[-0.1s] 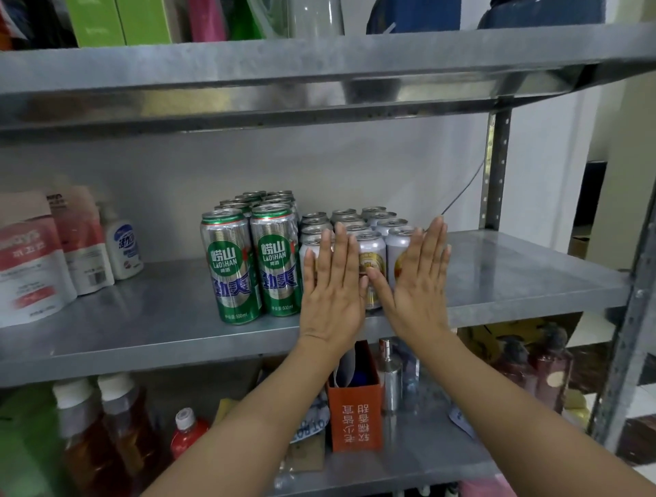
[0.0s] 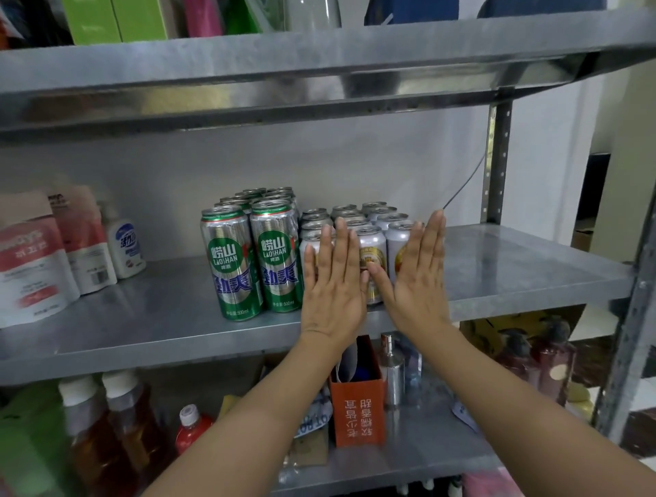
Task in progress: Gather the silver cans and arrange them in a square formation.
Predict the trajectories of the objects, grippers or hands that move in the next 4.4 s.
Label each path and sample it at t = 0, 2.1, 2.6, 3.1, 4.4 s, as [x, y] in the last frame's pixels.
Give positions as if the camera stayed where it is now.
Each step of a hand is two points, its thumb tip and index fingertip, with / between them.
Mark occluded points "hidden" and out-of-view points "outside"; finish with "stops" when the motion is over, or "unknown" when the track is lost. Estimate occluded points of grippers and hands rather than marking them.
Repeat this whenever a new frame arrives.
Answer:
left hand: [363, 270]/[345, 229] [196, 229]/[240, 246] unknown
right hand: [372, 262]/[424, 223] [220, 317]/[205, 272] [221, 326]/[208, 279] [228, 289]/[215, 244] [360, 230]/[398, 175]

